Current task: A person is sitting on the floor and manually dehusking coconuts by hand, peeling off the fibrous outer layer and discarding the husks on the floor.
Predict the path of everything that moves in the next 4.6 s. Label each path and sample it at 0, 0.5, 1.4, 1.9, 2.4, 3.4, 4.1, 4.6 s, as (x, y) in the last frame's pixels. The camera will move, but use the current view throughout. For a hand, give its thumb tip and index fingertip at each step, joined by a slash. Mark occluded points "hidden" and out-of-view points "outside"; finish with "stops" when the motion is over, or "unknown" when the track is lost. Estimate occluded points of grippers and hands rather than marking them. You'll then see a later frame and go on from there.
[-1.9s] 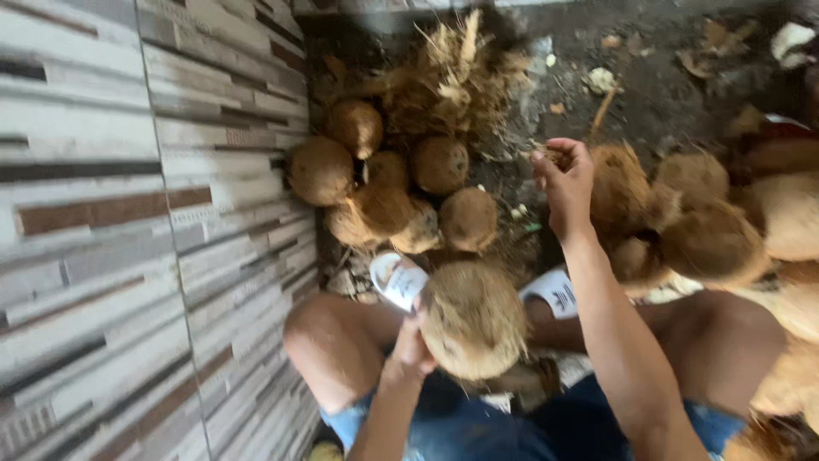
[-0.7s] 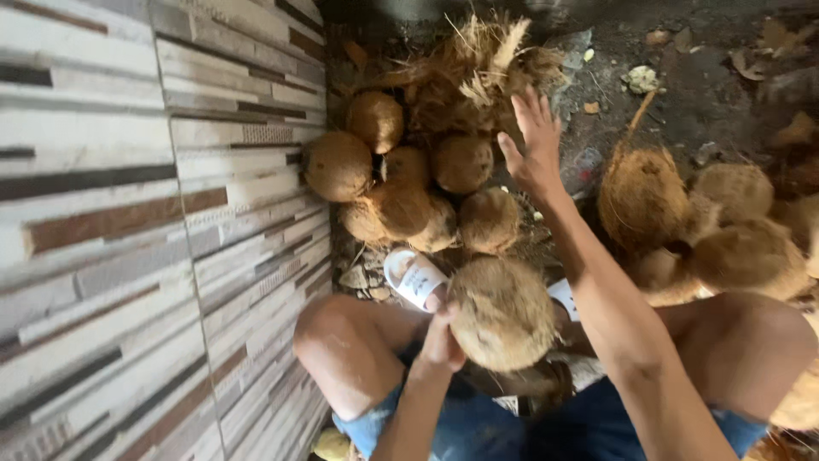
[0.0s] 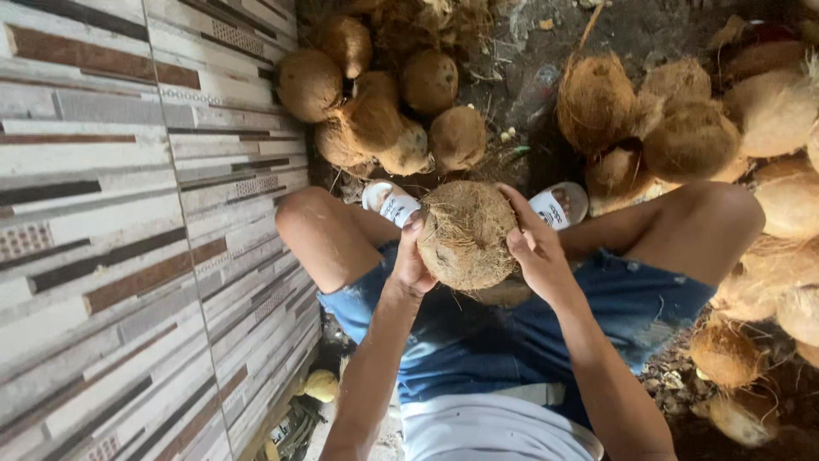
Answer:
round fibrous brown coconut: (468, 234) (500, 273) (500, 276) (505, 274) (500, 261) (496, 255) (500, 260) (496, 251)
left hand: (421, 220)/(452, 216) (458, 245)/(486, 240) (458, 245)/(486, 243) (461, 246)/(492, 243) (458, 253)/(479, 241) (451, 250)/(478, 235) (464, 241)/(485, 236) (458, 244)/(476, 235)
right hand: (507, 236)/(495, 191) (525, 296)/(525, 290) (519, 303)/(524, 279) (537, 261)/(528, 264) (550, 248)/(549, 252) (545, 253)/(542, 248) (524, 302)/(523, 299) (542, 276)/(531, 292)

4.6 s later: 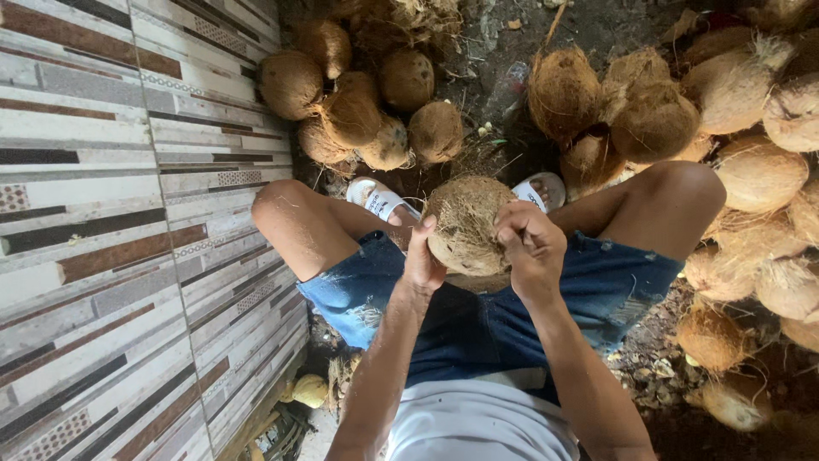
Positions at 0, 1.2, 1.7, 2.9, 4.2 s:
round fibrous brown coconut: (471, 227) (480, 223) (482, 233) (498, 251) (464, 228)
clump of coconut husk fibers: (522, 234) (543, 233) (545, 224) (622, 153) (519, 234)
left hand: (432, 219)/(453, 215) (443, 216)/(463, 209) (443, 228)/(457, 210) (460, 248)/(483, 209) (421, 215)/(447, 210)
right hand: (504, 225)/(495, 243) (523, 221)/(513, 241) (549, 200)/(550, 224) (661, 131)/(635, 144) (493, 239)/(485, 219)

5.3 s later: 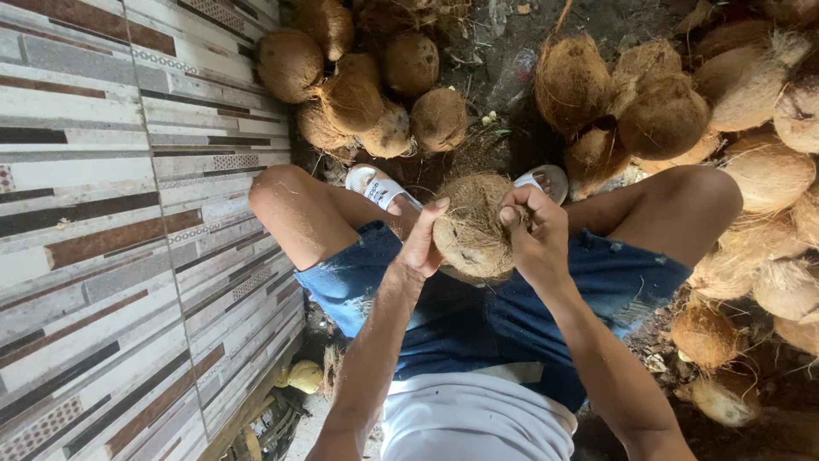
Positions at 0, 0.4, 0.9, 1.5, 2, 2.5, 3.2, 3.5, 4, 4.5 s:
round fibrous brown coconut: (480, 227) (479, 225) (485, 235) (485, 234) (486, 236) (458, 210) (425, 157) (418, 144) (422, 138) (442, 154)
clump of coconut husk fibers: (525, 218) (524, 230) (531, 218) (535, 220) (615, 162) (552, 130) outside outside hidden hidden
left hand: (450, 202)/(466, 210) (451, 195)/(467, 204) (467, 225)/(480, 220) (465, 213)/(465, 203) (461, 219)/(463, 212) (433, 192)/(426, 193) (393, 142)/(404, 136) (387, 135)/(404, 133) (391, 127)/(406, 130) (382, 162)/(414, 147)
right hand: (500, 215)/(501, 222) (506, 244)/(495, 221) (544, 196)/(525, 219) (502, 215)/(501, 211) (617, 152)/(591, 164) (545, 131)/(549, 115) (488, 12)/(491, 26) (474, 2)/(471, 11) outside (521, 134)/(466, 130)

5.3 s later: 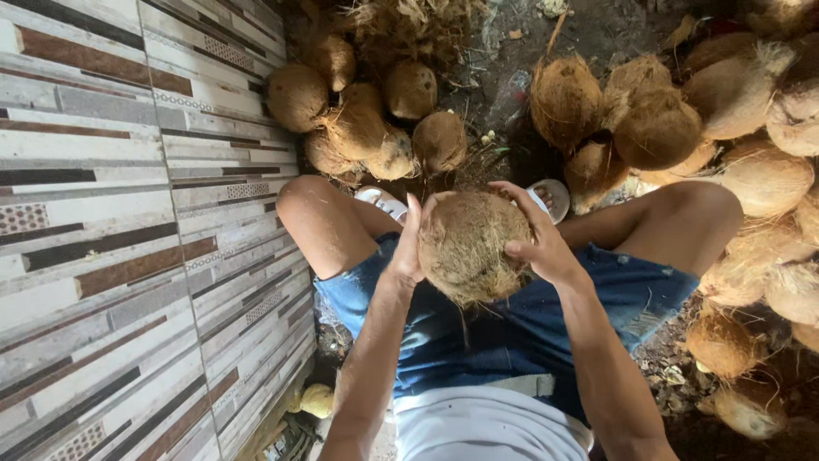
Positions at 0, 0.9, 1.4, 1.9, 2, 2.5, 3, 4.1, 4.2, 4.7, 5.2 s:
wisp of coconut husk fibers: hidden hidden hidden hidden hidden hidden hidden (519, 237) (521, 244) (544, 228) (538, 246)
left hand: (409, 198)/(457, 194) (413, 223)/(450, 214) (429, 233)/(455, 227) (429, 223)/(459, 227) (430, 223)/(459, 227) (422, 224)/(447, 221) (419, 232)/(449, 225) (422, 237)/(450, 227) (421, 239)/(447, 229) (421, 233)/(444, 219) (430, 234)/(451, 225)
right hand: (500, 260)/(493, 189) (527, 230)/(520, 217) (490, 269)/(478, 267) (499, 240)/(494, 242) (500, 235)/(499, 238) (491, 251)/(483, 238) (509, 216)/(500, 236) (532, 221)/(510, 237) (545, 222)/(521, 241) (589, 210)/(556, 224) (505, 258)/(492, 249)

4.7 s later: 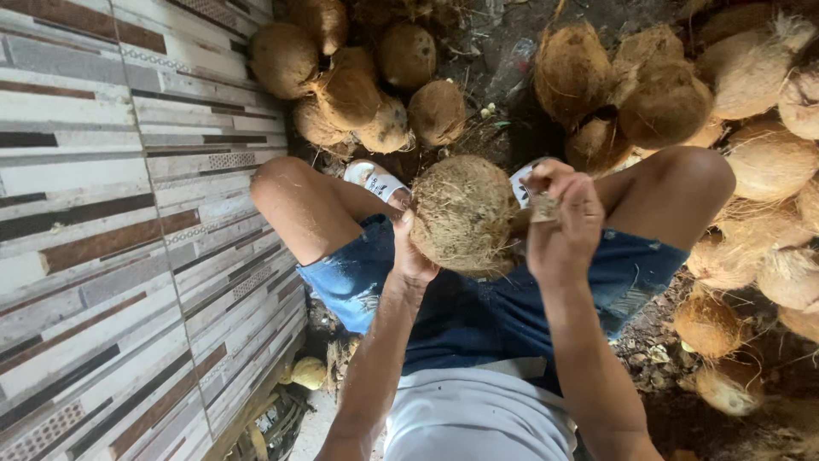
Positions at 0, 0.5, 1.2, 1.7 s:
wisp of coconut husk fibers: (543, 209) (537, 228) (533, 217) (541, 216)
right hand: (591, 190)/(555, 204) (501, 240)/(487, 231) (510, 201)/(500, 220) (515, 201)/(500, 206)

